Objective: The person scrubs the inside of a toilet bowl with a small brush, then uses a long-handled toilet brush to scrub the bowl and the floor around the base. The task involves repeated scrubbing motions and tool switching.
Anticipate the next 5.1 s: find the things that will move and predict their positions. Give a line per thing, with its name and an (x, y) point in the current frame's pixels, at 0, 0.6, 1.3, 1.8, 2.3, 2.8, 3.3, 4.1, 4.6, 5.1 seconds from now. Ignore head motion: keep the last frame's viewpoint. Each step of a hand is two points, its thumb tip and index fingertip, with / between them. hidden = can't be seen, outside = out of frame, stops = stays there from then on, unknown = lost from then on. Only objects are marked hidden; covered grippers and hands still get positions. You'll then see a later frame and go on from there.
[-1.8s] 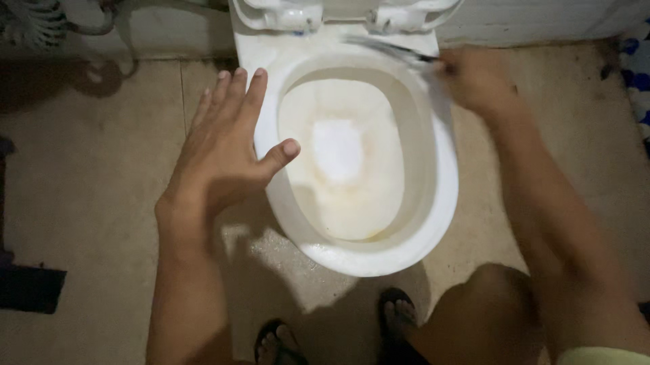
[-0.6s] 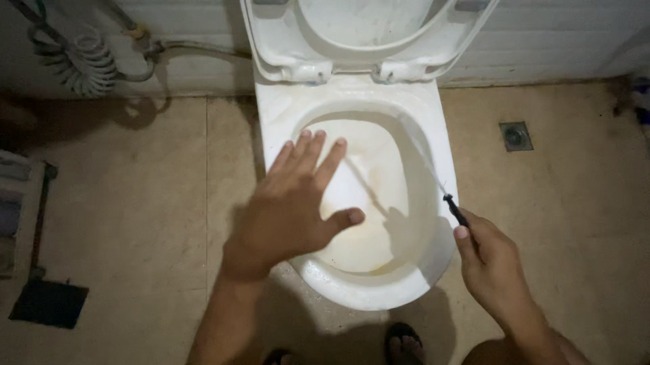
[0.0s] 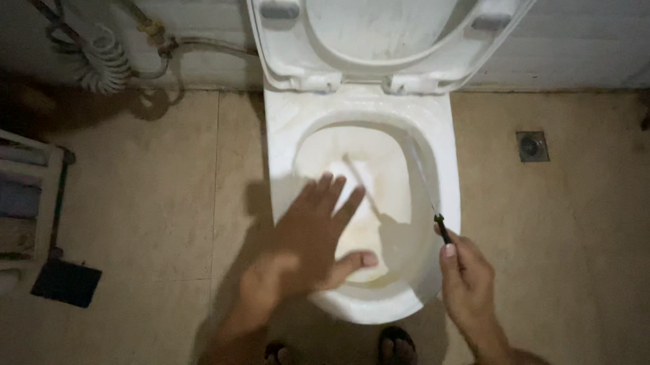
small black-handled brush: (432, 201) (433, 198) (429, 159) (369, 124) outside outside outside outside stops
left hand: (378, 261)/(357, 189) (394, 278)/(349, 211) unknown
right hand: (447, 246)/(440, 230) (459, 237)/(457, 223) (529, 219)/(520, 181) (393, 156)/(397, 135) outside outside outside (162, 178)/(211, 128) (35, 129)/(127, 66) outside/(5, 26)

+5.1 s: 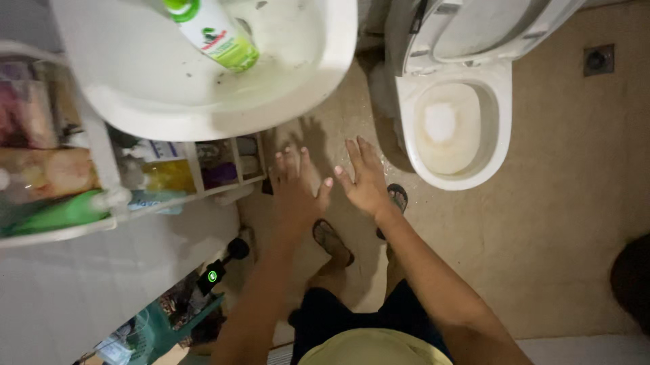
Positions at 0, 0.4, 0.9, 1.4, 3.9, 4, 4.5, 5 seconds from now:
long white toilet brush with orange head: hidden hidden (244, 76) hidden (228, 57) (225, 52) (308, 106) (375, 110)
left hand: (330, 178)/(302, 150) (316, 147)/(297, 122) (304, 117)/(289, 95) (293, 102)/(280, 80) (183, 19)/(170, 12) (189, 24)/(180, 17) (310, 127)/(310, 122) (357, 165)/(362, 154)
right hand: (337, 169)/(348, 140) (316, 134)/(328, 111) (306, 114)/(314, 89) (308, 111)/(318, 89) (329, 130)/(326, 113) (326, 132)/(324, 115) (328, 121)/(316, 128) (380, 132)/(377, 130)

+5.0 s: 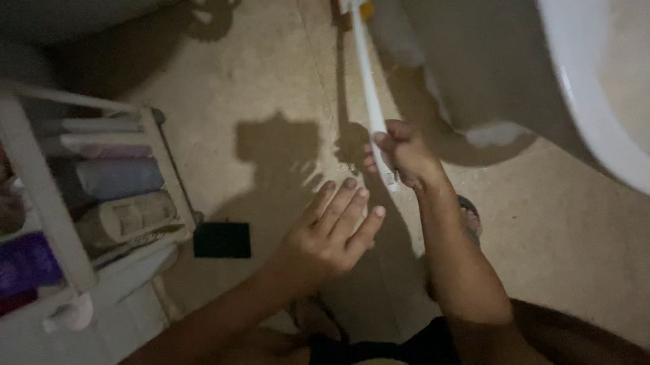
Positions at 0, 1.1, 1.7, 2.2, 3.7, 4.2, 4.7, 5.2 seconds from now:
long white toilet brush with orange head: (368, 86) (430, 81) (430, 68) (431, 67) (423, 83) (438, 61) (460, 23) (464, 11)
left hand: (374, 240)/(377, 211) (423, 170)/(419, 170) (454, 222)/(457, 182) (452, 224)/(455, 182) (437, 123)/(437, 131) (457, 105)/(443, 98) (479, 78)/(473, 86) (484, 42)/(477, 49)
right hand: (379, 135)/(371, 134) (442, 134)/(449, 134) (445, 114)/(450, 124) (441, 128)/(452, 135) (470, 146)/(466, 144) (470, 143)/(461, 148) (495, 132)/(476, 147) (495, 97)/(468, 129)

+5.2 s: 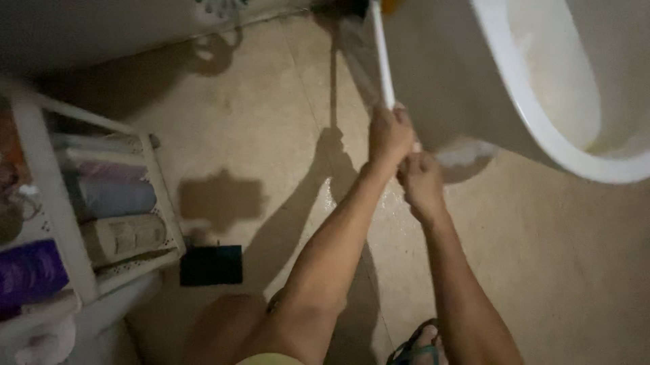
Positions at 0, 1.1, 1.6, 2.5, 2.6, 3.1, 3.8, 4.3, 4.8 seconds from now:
long white toilet brush with orange head: (384, 66) (404, 68) (425, 87) (424, 110) (412, 87) (413, 77) (394, 121) (390, 89) (364, 83)
left hand: (403, 90)/(400, 96) (429, 100)/(422, 106) (445, 124)/(438, 134) (451, 168)/(441, 165) (434, 118)/(422, 117) (433, 114)/(424, 116) (420, 156)/(410, 155) (411, 123)/(407, 129) (392, 118)/(392, 119)
right hand: (416, 134)/(400, 162) (444, 152)/(423, 172) (454, 175)/(441, 192) (468, 209)/(455, 228) (454, 169)/(445, 200) (453, 166)/(439, 189) (434, 189)/(424, 214) (430, 160)/(421, 181) (393, 140)/(392, 149)

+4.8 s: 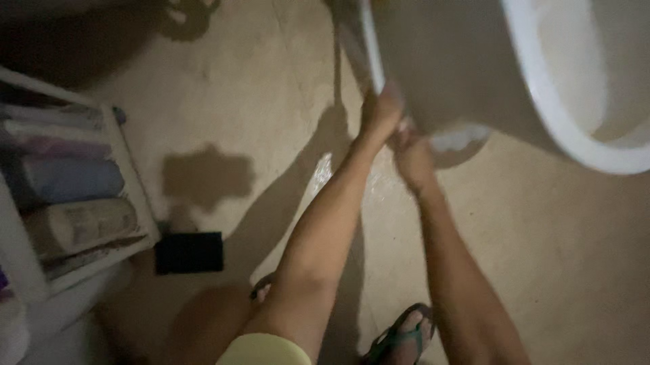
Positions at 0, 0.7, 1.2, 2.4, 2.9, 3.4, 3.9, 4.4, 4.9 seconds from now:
long white toilet brush with orange head: (373, 51) (414, 41) (381, 50) (369, 69) (421, 101) (431, 114) (440, 140) (441, 173) (454, 177)
left hand: (399, 93)/(397, 95) (434, 74)/(428, 87) (402, 82)/(398, 90) (383, 98)/(374, 98) (445, 152)/(432, 151) (459, 168)/(446, 166) (466, 199)/(454, 191) (469, 230)/(456, 228) (485, 243)/(464, 238)
right hand: (400, 117)/(396, 127) (451, 140)/(431, 165) (417, 117)/(405, 132) (402, 128)/(389, 138) (466, 199)/(448, 208) (471, 213)/(462, 226) (472, 241)/(470, 256) (482, 268)/(475, 274) (477, 271)/(476, 253)

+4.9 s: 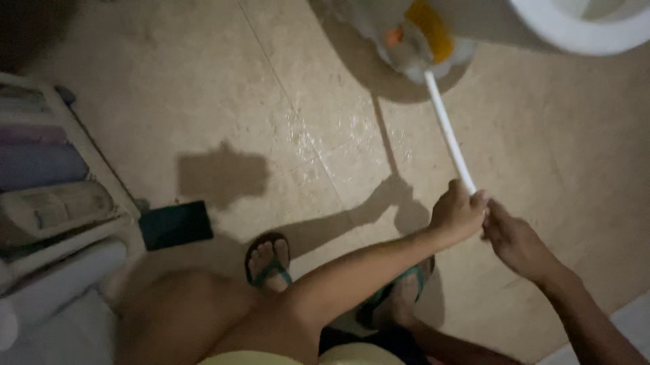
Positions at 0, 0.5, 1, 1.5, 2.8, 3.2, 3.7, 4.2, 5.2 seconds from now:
long white toilet brush with orange head: (446, 127) (459, 139) (469, 117) (441, 138) (421, 126) (429, 124) (409, 105) (408, 114) (413, 128)
left hand: (487, 191)/(465, 190) (486, 192)/(480, 202) (467, 203)/(457, 209) (446, 185)/(439, 189) (420, 171)/(411, 172) (416, 181)/(407, 183) (419, 185)/(408, 186) (417, 187)/(405, 187) (410, 181)/(403, 181)
right hand: (482, 221)/(479, 202) (498, 207)/(510, 214) (508, 191)/(520, 199) (477, 190)/(495, 199) (457, 181)/(468, 185) (467, 172)/(480, 177) (449, 156)/(458, 161) (447, 164)/(458, 169) (433, 182)/(450, 190)

